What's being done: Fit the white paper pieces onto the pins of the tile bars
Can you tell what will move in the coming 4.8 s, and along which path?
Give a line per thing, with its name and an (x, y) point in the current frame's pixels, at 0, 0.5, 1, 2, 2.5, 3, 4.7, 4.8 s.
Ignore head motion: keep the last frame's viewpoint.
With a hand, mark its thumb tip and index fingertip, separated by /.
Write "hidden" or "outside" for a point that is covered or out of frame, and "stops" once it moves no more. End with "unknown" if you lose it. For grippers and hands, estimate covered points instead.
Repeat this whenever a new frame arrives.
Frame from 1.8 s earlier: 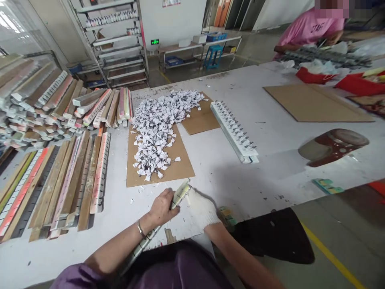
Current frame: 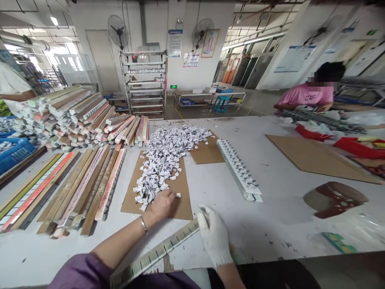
pale green slotted bar: (164, 248) (164, 248) (164, 248) (161, 252) (168, 251) (167, 249) (159, 242) (160, 241)
small white paper piece with dark pin: (177, 195) (187, 212) (200, 237) (205, 227) (203, 227) (202, 227) (198, 211) (198, 211)
left hand: (169, 199)/(172, 198) (180, 198)/(182, 202) (180, 226)/(178, 230) (187, 236)/(188, 228) (187, 240)/(190, 226) (188, 235)/(189, 222) (184, 224)/(182, 213) (183, 222)/(182, 215)
right hand: (200, 214)/(199, 207) (196, 231)/(194, 218) (184, 237)/(179, 232) (203, 240)/(202, 240) unknown

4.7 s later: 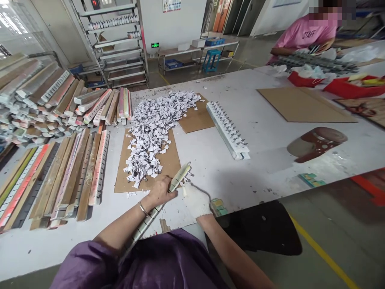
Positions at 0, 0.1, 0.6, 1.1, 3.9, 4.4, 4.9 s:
pale green slotted bar: (155, 212) (156, 211) (157, 212) (157, 210) (156, 211) (165, 199) (165, 199)

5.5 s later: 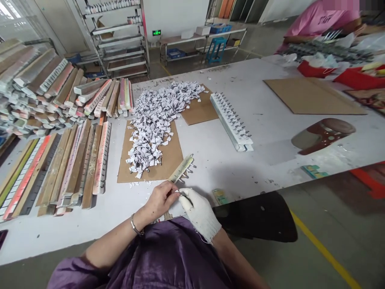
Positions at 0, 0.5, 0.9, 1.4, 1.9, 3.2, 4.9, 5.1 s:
pale green slotted bar: (168, 189) (168, 189) (168, 189) (158, 198) (161, 195) (167, 189) (165, 187) (166, 186)
small white paper piece with dark pin: (179, 192) (178, 201) (179, 204) (180, 182) hidden (183, 173) stops
small white paper piece with dark pin: hidden hidden hidden hidden hidden (178, 197) (179, 179) (179, 177)
left hand: (178, 192)/(177, 195) (177, 197)/(172, 205) (180, 200)/(174, 205) (172, 191)/(170, 182) (173, 192)/(170, 179) (175, 194)/(173, 199) (173, 188)/(171, 178) (158, 161)/(160, 160)
right hand: (182, 196)/(177, 194) (180, 207)/(183, 213) (184, 208)/(188, 217) (184, 189)/(181, 191) (178, 187)/(177, 187) (183, 201)/(182, 206) (177, 186)/(177, 189) (179, 183)/(178, 178)

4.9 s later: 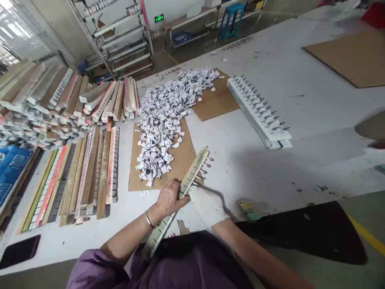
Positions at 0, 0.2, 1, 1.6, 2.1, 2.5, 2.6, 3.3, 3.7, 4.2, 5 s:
pale green slotted bar: (178, 198) (179, 197) (179, 197) (179, 197) (179, 198) (181, 216) (181, 216) (181, 216) (181, 216) (181, 216) (180, 199)
small white paper piece with dark pin: hidden hidden (189, 203) (189, 190) (189, 192) hidden hidden hidden hidden hidden hidden
small white paper piece with dark pin: hidden hidden hidden hidden hidden hidden hidden (177, 199) (186, 214) (191, 233) (188, 196)
left hand: (187, 197)/(184, 185) (169, 167)/(170, 166) (187, 202)/(186, 190) (183, 198)/(180, 185) (185, 198)/(181, 187) (160, 160)/(161, 164) (158, 162)/(162, 163) (176, 205)/(179, 203) (185, 213)/(181, 215) (192, 233)/(184, 231) (180, 206)/(178, 194)
right hand: (192, 194)/(192, 196) (194, 191)/(192, 184) (193, 204)/(193, 208) (193, 196)/(193, 197) (192, 196)/(190, 196) (192, 200)/(187, 191) (192, 200)/(187, 190) (183, 203)/(181, 205) (190, 217)/(190, 218) (195, 231)/(203, 244) (192, 204)/(192, 204)

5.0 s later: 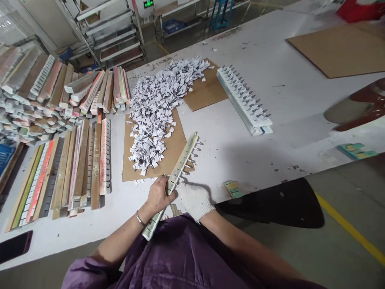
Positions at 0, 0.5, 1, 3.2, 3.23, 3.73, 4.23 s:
pale green slotted bar: (172, 184) (172, 177) (170, 182) (170, 182) (170, 182) (173, 177) (173, 175)
left hand: (173, 192)/(170, 182) (174, 181)/(169, 171) (151, 169)/(155, 168) (183, 211)/(187, 213) (182, 211)/(187, 213) (175, 193)/(168, 180) (173, 193)/(170, 181)
right hand: (184, 189)/(183, 190) (181, 182)/(181, 180) (184, 185)/(180, 172) (181, 214)/(182, 219) (183, 213)/(185, 220) (183, 191)/(185, 194) unknown

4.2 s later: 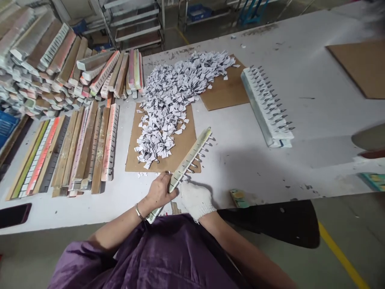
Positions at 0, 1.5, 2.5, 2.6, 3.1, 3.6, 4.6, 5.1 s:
pale green slotted bar: (180, 173) (183, 165) (183, 165) (183, 165) (180, 162) (181, 160) (182, 166) (182, 166)
small white paper piece with dark pin: hidden hidden (177, 183) (179, 192) (181, 173) hidden hidden hidden
small white paper piece with dark pin: hidden hidden hidden hidden hidden hidden (172, 190) (182, 213)
left hand: (175, 190)/(174, 178) (169, 158)/(168, 155) (179, 188)/(178, 185) (178, 191)/(178, 194) (174, 185)/(170, 172) (174, 184)/(172, 173) (171, 188)/(166, 189) (183, 217)/(175, 217)

